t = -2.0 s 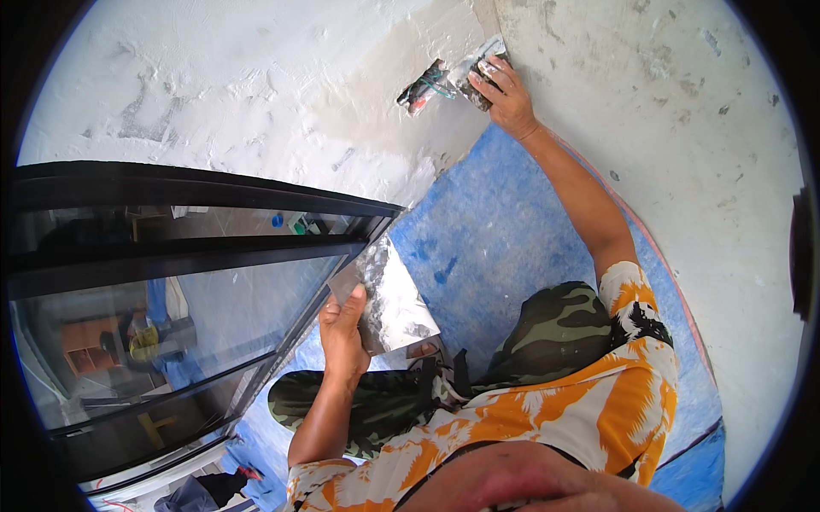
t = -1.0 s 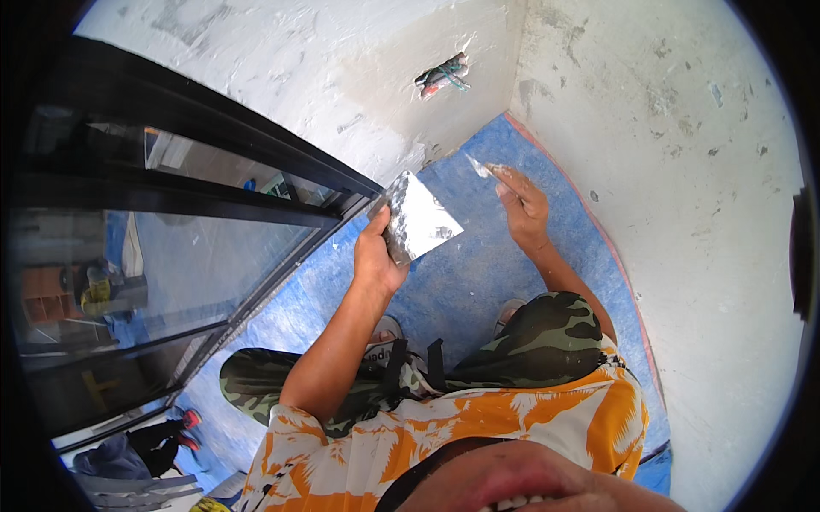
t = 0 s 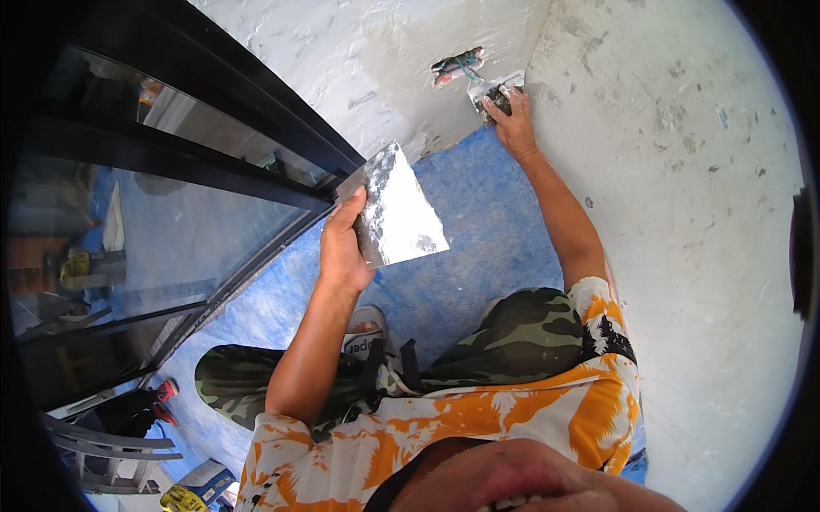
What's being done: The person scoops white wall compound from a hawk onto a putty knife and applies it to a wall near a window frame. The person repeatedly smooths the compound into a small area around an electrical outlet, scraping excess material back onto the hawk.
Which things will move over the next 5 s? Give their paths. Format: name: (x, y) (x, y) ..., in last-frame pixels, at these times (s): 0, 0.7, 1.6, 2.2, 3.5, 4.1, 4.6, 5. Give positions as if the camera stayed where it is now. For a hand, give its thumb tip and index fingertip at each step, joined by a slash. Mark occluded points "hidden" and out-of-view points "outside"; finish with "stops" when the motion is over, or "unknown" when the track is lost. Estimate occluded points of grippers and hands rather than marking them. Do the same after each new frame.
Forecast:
large metal plate with white compound (hawk): (395, 211) (316, 181) (366, 183) (287, 228) (266, 229) (212, 215) (226, 220) (234, 200)
small metal putty knife: (496, 95) (509, 100) (456, 194) (496, 91) (426, 33) (500, 79) (429, 29) (291, 248)
left hand: (358, 191)/(378, 184) (277, 154)/(308, 140) (338, 155)/(362, 146) (242, 197)/(276, 176) (220, 199)/(251, 179) (200, 200)/(220, 181) (192, 191)/(214, 186) (206, 197)/(230, 169)
right hand: (502, 113)/(484, 100) (503, 122)/(511, 99) (472, 215)/(460, 189) (519, 73)/(510, 75) (415, 75)/(444, 30) (493, 112)/(497, 77) (422, 81)/(444, 37) (334, 258)/(301, 228)

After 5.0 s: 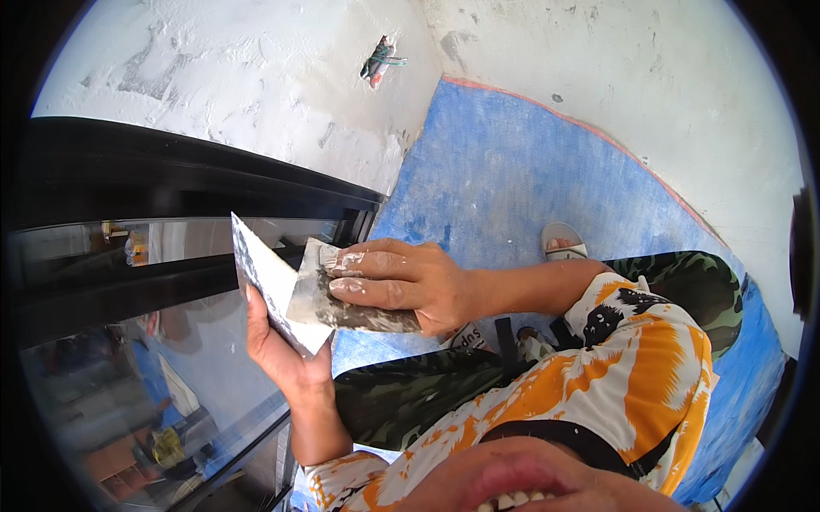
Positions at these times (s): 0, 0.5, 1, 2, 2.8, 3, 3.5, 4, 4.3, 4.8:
large metal plate with white compound (hawk): (272, 284) (257, 358) (267, 381) (275, 342) (249, 412) (247, 403) (247, 400) (251, 399) stops
small metal putty knife: (343, 289) (444, 37) (415, 66) (373, 209) (409, 74) (403, 67) (406, 74) (407, 70) (401, 76) (433, 66)
left hand: (247, 296)/(252, 262) (232, 361)/(246, 349) (240, 383)/(255, 368) (245, 346)/(254, 325) (233, 415)/(227, 388) (233, 407)/(226, 377) (229, 403)/(228, 378) (235, 402)/(231, 373) stops
right hand: (384, 276)/(340, 266) (456, 49)/(446, 27) (430, 65)/(411, 58) (388, 232)/(368, 199) (415, 58)/(409, 61) (408, 49)/(401, 51) (408, 65)/(400, 63) (415, 57)/(408, 57) (411, 66)/(405, 61) (439, 51)/(433, 49)

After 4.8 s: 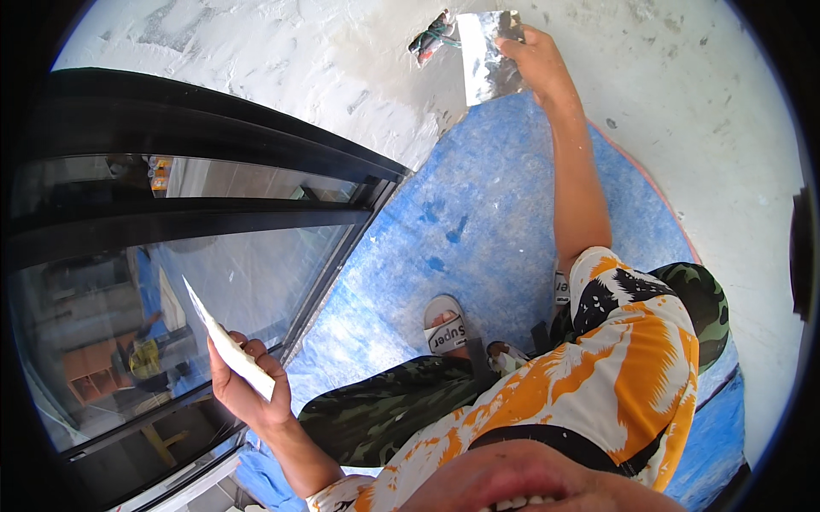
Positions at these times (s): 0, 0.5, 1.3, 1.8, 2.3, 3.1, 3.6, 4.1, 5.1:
large metal plate with white compound (hawk): (229, 346) (232, 334) (256, 317) (263, 312) (254, 306) (251, 312) (257, 317) (237, 277) (213, 340)
small metal putty knife: (491, 56) (536, 96) (590, 106) (589, 108) (640, 91) (452, 62) (463, 76) (379, 177) (445, 74)
left hand: (212, 348)/(215, 319) (217, 336)/(218, 305) (222, 310)/(246, 303) (231, 303)/(253, 295) (228, 302)/(251, 290) (224, 307)/(249, 305) (227, 308)/(254, 306) (235, 283)/(244, 249) (204, 334)/(204, 301)
right hand: (500, 43)/(495, 38) (544, 81)/(537, 79) (602, 91)/(582, 75) (607, 95)/(591, 77) (674, 59)/(667, 49) (461, 51)/(456, 48) (470, 67)/(467, 63) (419, 179)/(404, 166) (443, 91)/(446, 60)

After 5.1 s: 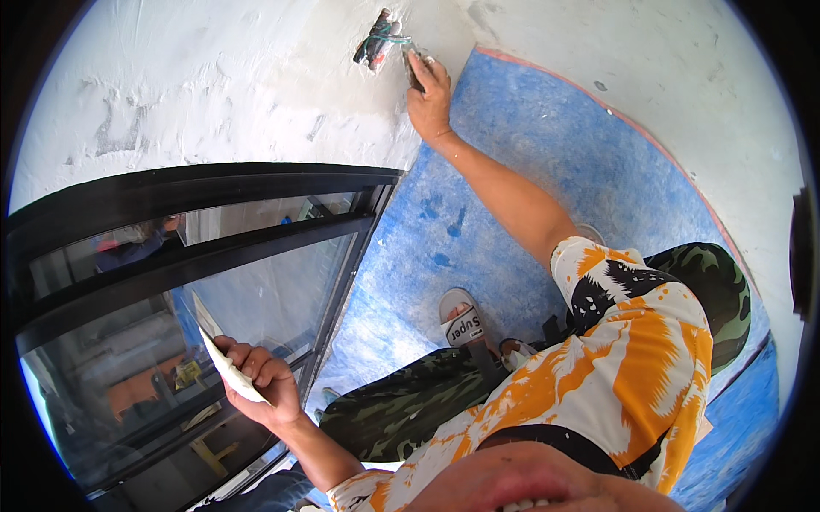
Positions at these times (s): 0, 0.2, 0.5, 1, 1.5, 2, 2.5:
large metal plate with white compound (hawk): (228, 365) (234, 369) (263, 326) (269, 310) (214, 387) (223, 390) (228, 377)
small metal putty knife: (413, 69) (380, 118) (339, 243) (345, 284) (458, 40) (386, 120) (420, 54)
left hand: (220, 360)/(215, 334) (225, 364)/(220, 339) (243, 326)/(246, 301) (236, 328)/(241, 310) (211, 385)/(206, 364) (215, 384)/(214, 361) (230, 379)/(224, 356)
right hand: (416, 86)/(409, 55) (390, 144)/(373, 108) (372, 262)/(344, 245) (387, 294)/(357, 298) (464, 58)/(460, 39) (402, 137)/(391, 105) (422, 74)/(418, 40)

